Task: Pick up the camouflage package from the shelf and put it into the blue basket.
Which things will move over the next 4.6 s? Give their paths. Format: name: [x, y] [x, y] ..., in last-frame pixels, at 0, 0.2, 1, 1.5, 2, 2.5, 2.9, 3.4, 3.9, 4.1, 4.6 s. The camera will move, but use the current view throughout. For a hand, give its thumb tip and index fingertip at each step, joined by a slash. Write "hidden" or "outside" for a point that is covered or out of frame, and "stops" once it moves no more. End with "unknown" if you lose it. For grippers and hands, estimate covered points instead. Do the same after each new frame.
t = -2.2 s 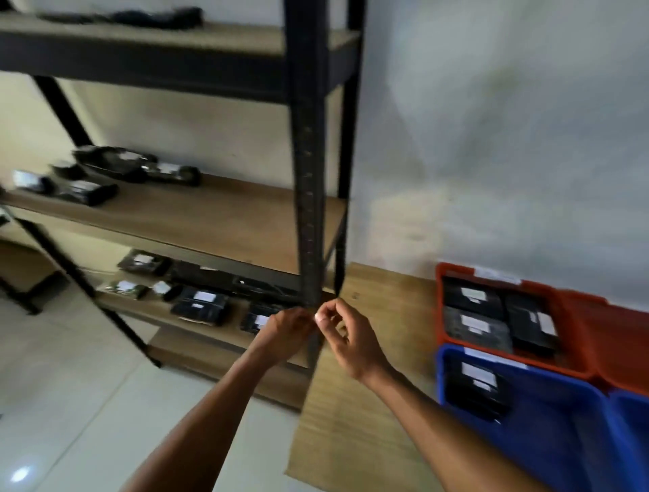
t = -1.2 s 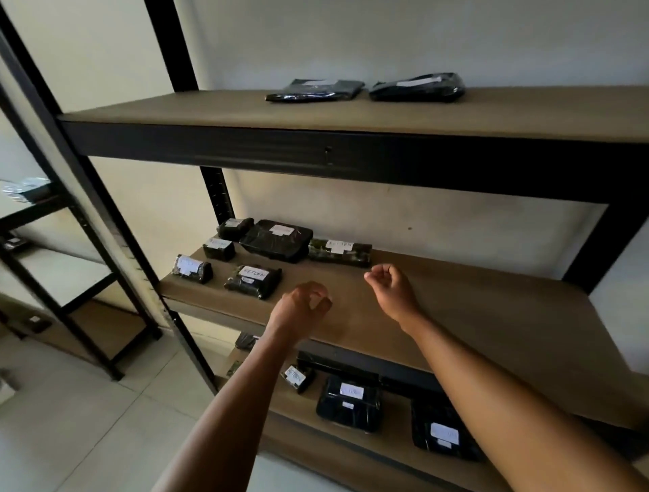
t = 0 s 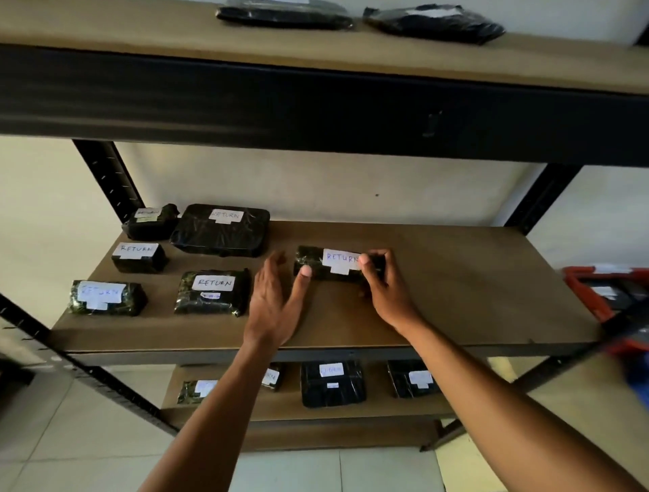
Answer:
long camouflage package: [338, 264] [335, 286] [353, 322] [351, 319] [343, 319] [360, 322] [440, 356] outside outside outside outside
left hand: [306, 268]/[284, 251] [307, 269]/[307, 270] [310, 282]/[298, 328] [312, 267]/[319, 295] [300, 266]/[309, 294] [325, 285]/[320, 308] [402, 316]/[405, 342] [638, 445]/[641, 458] outside outside outside/[647, 360]
right hand: [365, 259]/[366, 259] [362, 280]/[364, 277] [390, 296]/[392, 312] [383, 313]/[384, 320] [381, 325]/[379, 324] [400, 315]/[391, 316] [471, 335]/[468, 344] outside outside outside outside

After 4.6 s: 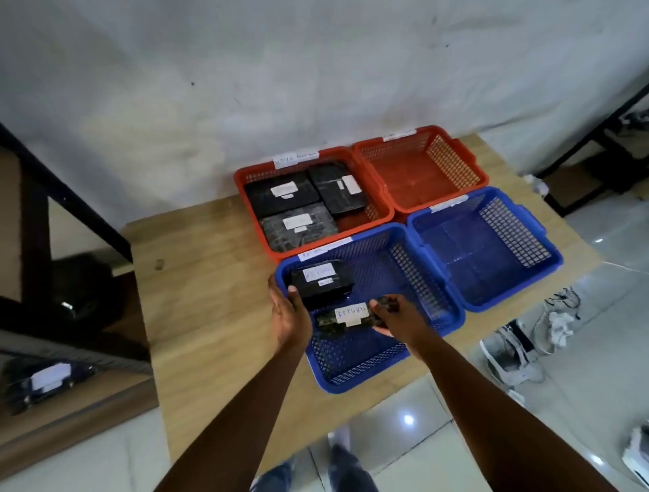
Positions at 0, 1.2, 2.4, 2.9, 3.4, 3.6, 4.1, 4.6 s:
long camouflage package: [351, 318] [329, 312] stops
left hand: [289, 285]/[274, 272] [276, 309]/[263, 296] unknown
right hand: [372, 306]/[378, 304] [339, 294]/[349, 281] outside outside unknown

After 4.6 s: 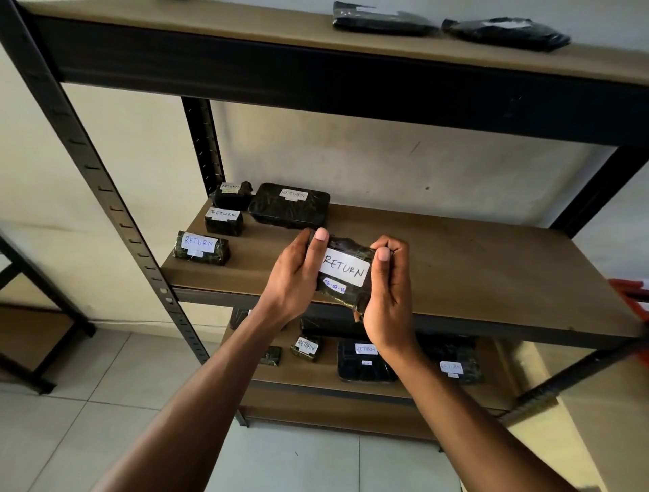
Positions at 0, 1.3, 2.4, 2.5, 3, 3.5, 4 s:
wide dark camouflage package: [343, 272] [330, 266] [443, 327] [503, 353] outside outside outside
left hand: [326, 230]/[323, 257] [327, 286]/[317, 255] [414, 291]/[414, 298] [457, 302]/[456, 316] outside outside outside
right hand: [384, 250]/[370, 253] [365, 241]/[353, 243] [446, 305]/[420, 317] [497, 330]/[478, 337] outside outside outside

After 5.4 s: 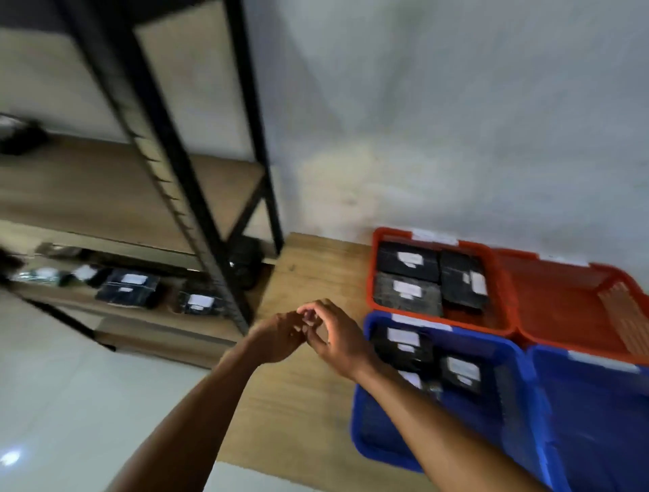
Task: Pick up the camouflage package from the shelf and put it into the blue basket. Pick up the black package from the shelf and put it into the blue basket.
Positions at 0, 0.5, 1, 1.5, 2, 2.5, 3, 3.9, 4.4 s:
large black package: [15, 134] [15, 134] [15, 134] [15, 134] [14, 135] outside outside outside outside
left hand: [306, 331]/[307, 329] [2, 266]/[18, 261] outside outside outside outside outside outside outside
right hand: [304, 328]/[299, 313] [8, 275]/[14, 264] outside outside/[40, 136] [19, 125]/[62, 138] outside/[8, 119] outside outside outside

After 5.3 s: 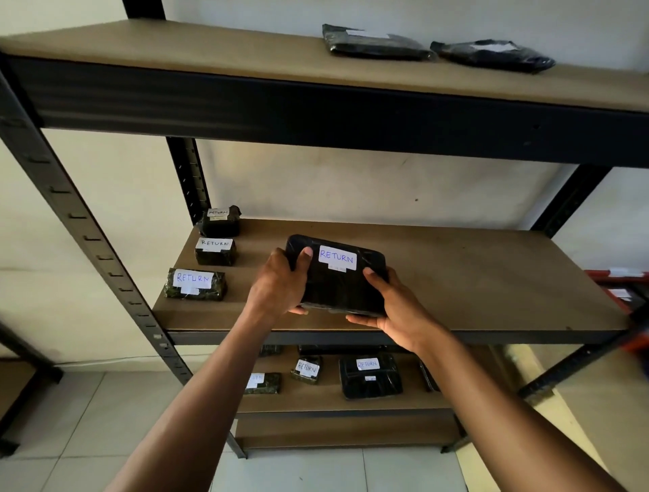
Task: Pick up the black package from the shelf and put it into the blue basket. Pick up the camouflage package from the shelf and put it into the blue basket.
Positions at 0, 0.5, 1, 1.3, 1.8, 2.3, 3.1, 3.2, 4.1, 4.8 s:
large black package: [337, 275] [440, 296] outside outside outside outside outside outside outside hidden
left hand: [309, 246]/[296, 263] [400, 264]/[403, 271] outside/[648, 438] outside outside outside outside outside outside outside
right hand: [364, 272]/[362, 266] [471, 289]/[467, 284] outside outside outside outside outside outside outside outside

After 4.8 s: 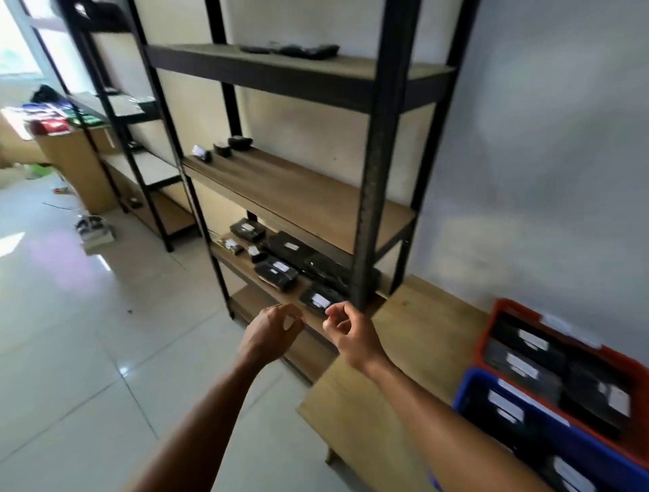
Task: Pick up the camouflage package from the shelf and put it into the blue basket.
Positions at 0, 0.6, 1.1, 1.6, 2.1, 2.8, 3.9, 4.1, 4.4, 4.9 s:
small camouflage package: [202, 154] [202, 154] [202, 154] [202, 154] [206, 148] [216, 152] [222, 144] [223, 146] [223, 149] [234, 159]
left hand: [303, 321]/[304, 319] [215, 214]/[216, 214] [197, 177]/[196, 173] [201, 171]/[203, 168] [201, 170]/[205, 169] [209, 140]/[205, 152] [216, 132]/[216, 143] [219, 136]/[222, 151] [222, 139]/[232, 160] [225, 144]/[223, 158]
right hand: [325, 324]/[327, 318] [226, 204]/[229, 203] [210, 165]/[214, 166] [202, 150]/[213, 153] [203, 146]/[213, 151] [216, 149]/[222, 152] [222, 139]/[230, 143] [216, 134]/[226, 145] [212, 135]/[222, 147] [242, 157]/[242, 159]

